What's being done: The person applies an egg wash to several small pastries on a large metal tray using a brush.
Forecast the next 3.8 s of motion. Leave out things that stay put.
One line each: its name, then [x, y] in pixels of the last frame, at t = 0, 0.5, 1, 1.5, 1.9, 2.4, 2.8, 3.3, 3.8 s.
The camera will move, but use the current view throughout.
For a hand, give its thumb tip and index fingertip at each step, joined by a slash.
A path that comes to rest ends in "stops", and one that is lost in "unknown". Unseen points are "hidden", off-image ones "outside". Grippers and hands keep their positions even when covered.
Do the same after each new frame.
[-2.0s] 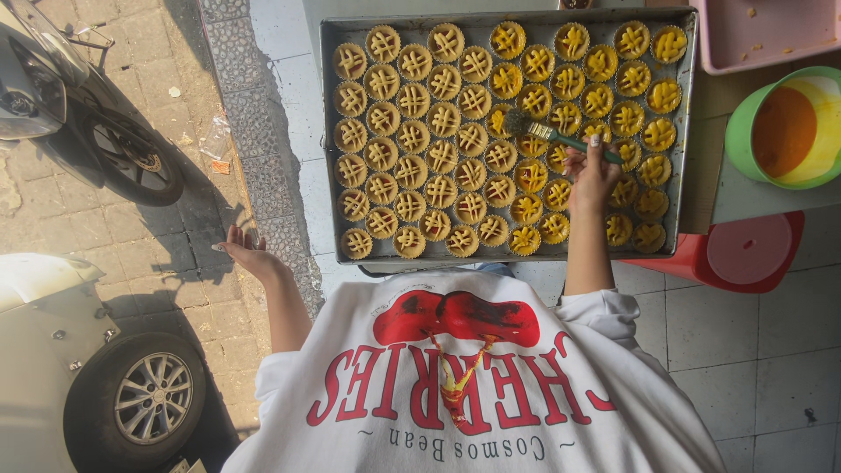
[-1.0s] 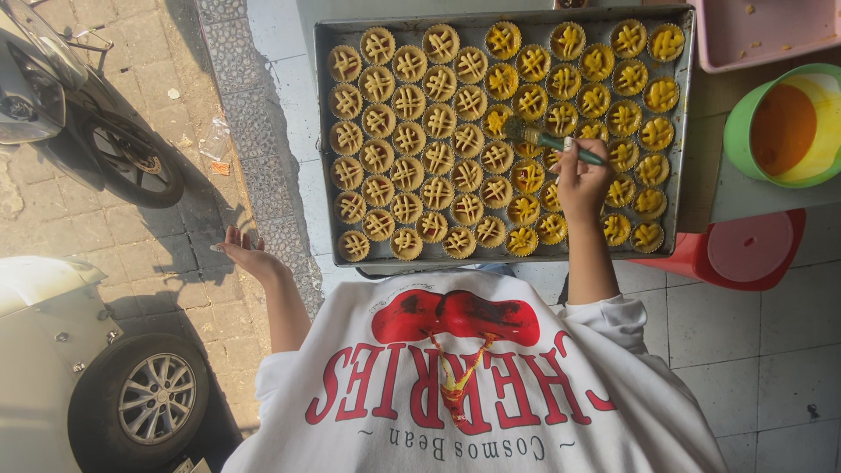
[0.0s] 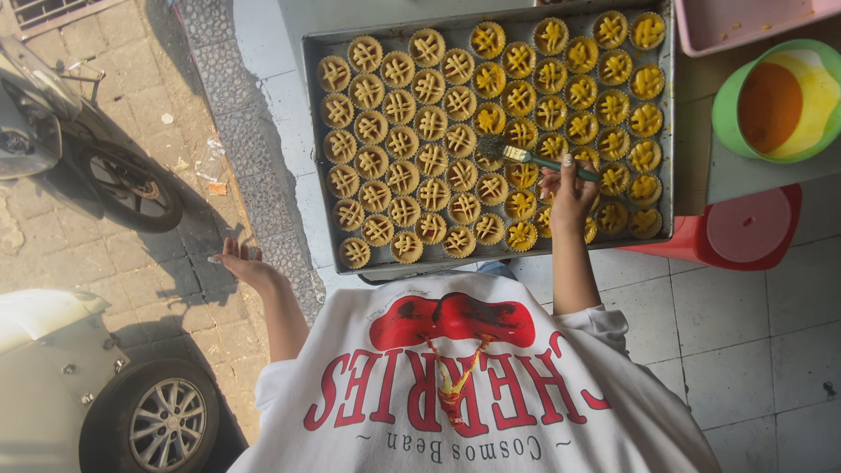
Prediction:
green-handled pastry brush: [536, 159] [537, 176] [552, 174] [549, 174] [535, 174] [537, 168] [559, 152] [554, 196] [562, 185]
right hand: [569, 158]/[561, 163] [567, 176]/[561, 178] [583, 176]/[577, 176] [576, 172]/[572, 176] [559, 173]/[554, 176] [556, 169]/[552, 169] [579, 150]/[576, 152] [580, 196]/[575, 199] [587, 191]/[583, 191]

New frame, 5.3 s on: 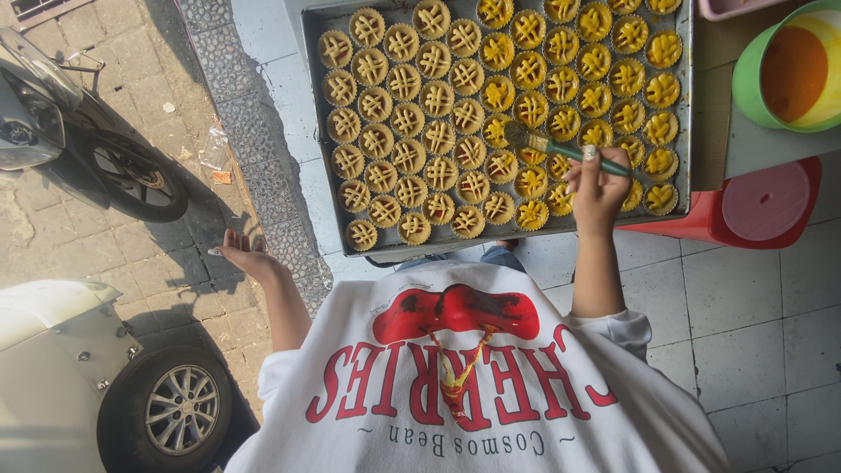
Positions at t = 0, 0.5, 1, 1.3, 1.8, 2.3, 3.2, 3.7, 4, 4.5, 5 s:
green-handled pastry brush: [564, 150] [541, 181] [540, 193] [568, 174] [565, 163] outside outside outside outside [575, 148] [551, 159]
left hand: [217, 248]/[228, 229] [223, 243]/[232, 225] [222, 243]/[231, 223] [219, 244]/[230, 225] [225, 246]/[233, 226] [235, 268]/[239, 239] [317, 304]/[301, 276] [323, 303]/[308, 274] [321, 312]/[304, 278] [288, 293]/[287, 267] [248, 289]/[252, 265]
right hand: [590, 154]/[586, 156] [562, 185]/[558, 189] [555, 195]/[554, 197] [591, 177]/[586, 180] [595, 158]/[589, 163] outside outside outside outside [619, 120]/[603, 145] [595, 137]/[575, 158]

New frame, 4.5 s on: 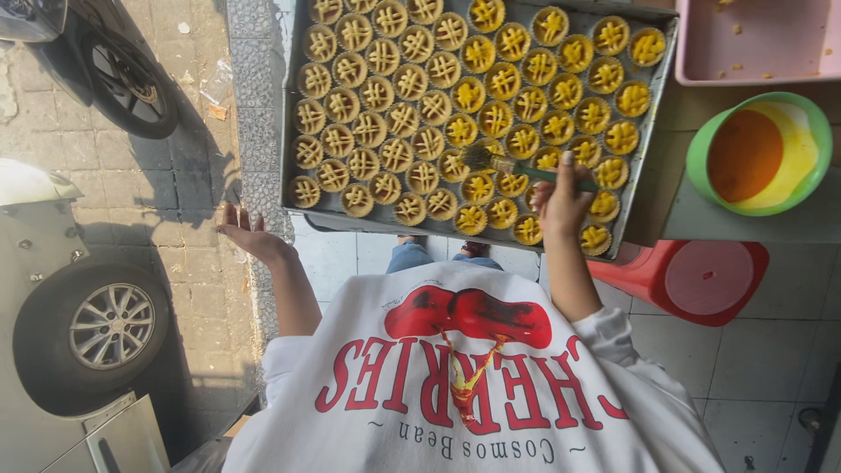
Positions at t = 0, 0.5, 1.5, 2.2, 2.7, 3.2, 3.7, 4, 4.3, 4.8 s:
green-handled pastry brush: [526, 169] [504, 175] [497, 182] [506, 166] [492, 220] [492, 220] [500, 234] [485, 242] [473, 241] [477, 242]
left hand: [218, 228]/[227, 204] [180, 213]/[194, 193] [175, 204]/[186, 184] [174, 215]/[186, 194] [172, 208]/[183, 190] [163, 189]/[174, 172] [164, 181]/[177, 163] stops
right hand: [570, 154]/[552, 174] [546, 165]/[527, 180] [518, 168]/[518, 184] [523, 146]/[524, 167] [540, 211]/[512, 228] [538, 219]/[512, 232] [540, 235]/[517, 245] [508, 235]/[500, 250] [489, 234]/[489, 254] [486, 235]/[494, 259]

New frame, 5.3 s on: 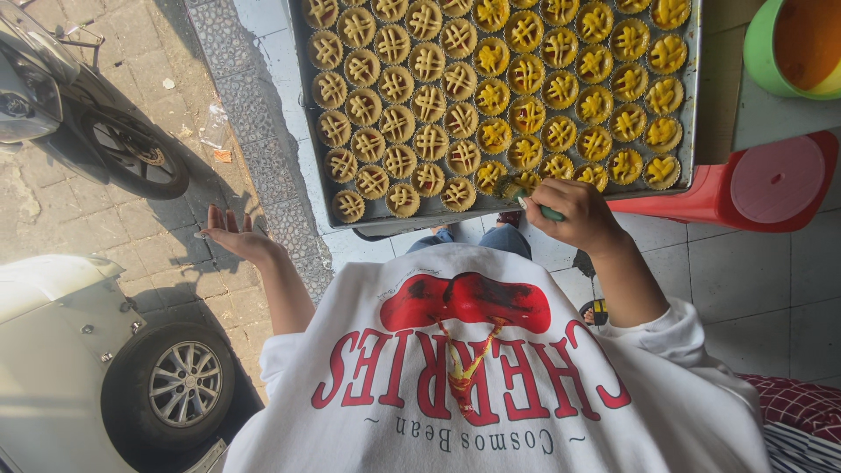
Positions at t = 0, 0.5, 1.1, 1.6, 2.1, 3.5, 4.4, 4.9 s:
green-handled pastry brush: [531, 204] [525, 205] outside [839, 71] outside [595, 136] [481, 234] [496, 239]
left hand: [207, 232]/[212, 207] [213, 229]/[218, 205] [232, 237]/[218, 237] [291, 216]/[274, 209] [307, 232]/[286, 226] [287, 289]/[282, 285] [218, 269]/[218, 260] [214, 256]/[212, 246]
right hand: [522, 198]/[541, 212] [532, 197]/[537, 214] outside [830, 76]/[834, 85] outside [615, 141]/[625, 148] [492, 252]/[494, 253] [505, 257]/[508, 260]

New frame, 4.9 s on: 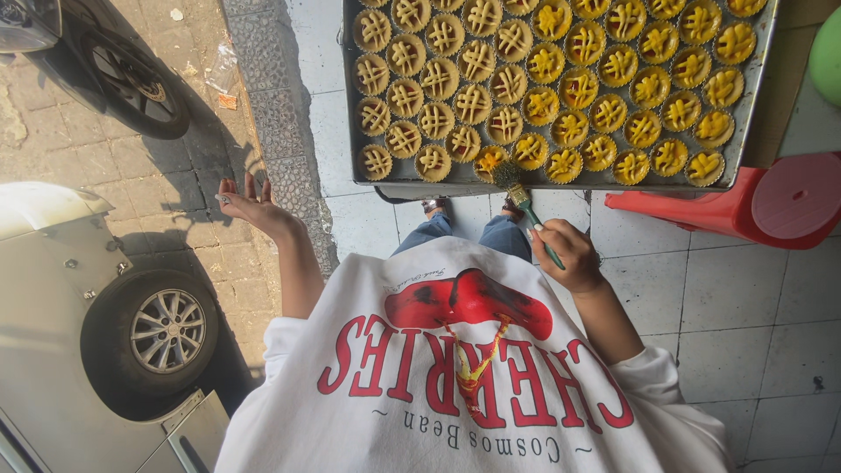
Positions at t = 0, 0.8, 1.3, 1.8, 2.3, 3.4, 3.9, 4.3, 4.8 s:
green-handled pastry brush: [528, 213] [554, 170] [566, 160] [539, 180] [552, 150] [566, 153] [562, 168] [550, 174] [551, 172]
left hand: [226, 194]/[224, 184] [222, 208]/[222, 198] [224, 211]/[225, 201] [231, 210]/[230, 200] [231, 211]/[231, 201] [222, 193]/[222, 186] [224, 184]/[224, 175] [224, 172]/[223, 165] [215, 170]/[215, 162]
right hand: [534, 232]/[538, 236] [575, 173]/[574, 173] [582, 167]/[581, 167] [561, 185]/[553, 189] [571, 161]/[575, 161] [581, 163]/[585, 164] [577, 180]/[580, 181] [567, 188]/[568, 187] [564, 187]/[561, 188]

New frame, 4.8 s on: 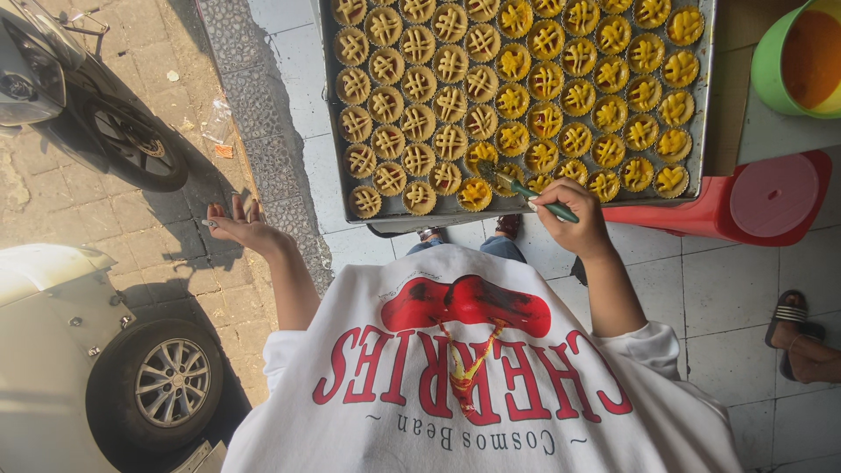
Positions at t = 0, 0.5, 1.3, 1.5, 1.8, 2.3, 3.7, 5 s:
green-handled pastry brush: [526, 192] [534, 136] [526, 153] [520, 157] [517, 160] [526, 144] [559, 112] outside
left hand: [212, 217]/[212, 210] [209, 220]/[210, 212] [202, 221]/[202, 212] [201, 222]/[200, 213] [197, 223]/[196, 216] [196, 222]/[198, 216] [192, 213]/[194, 207] [368, 208]/[341, 188]
right hand: [539, 204]/[537, 205] [551, 149]/[555, 149] [539, 166]/[543, 166] [532, 170]/[536, 171] [532, 172]/[536, 172] [536, 158]/[536, 161] [577, 131]/[579, 131] outside

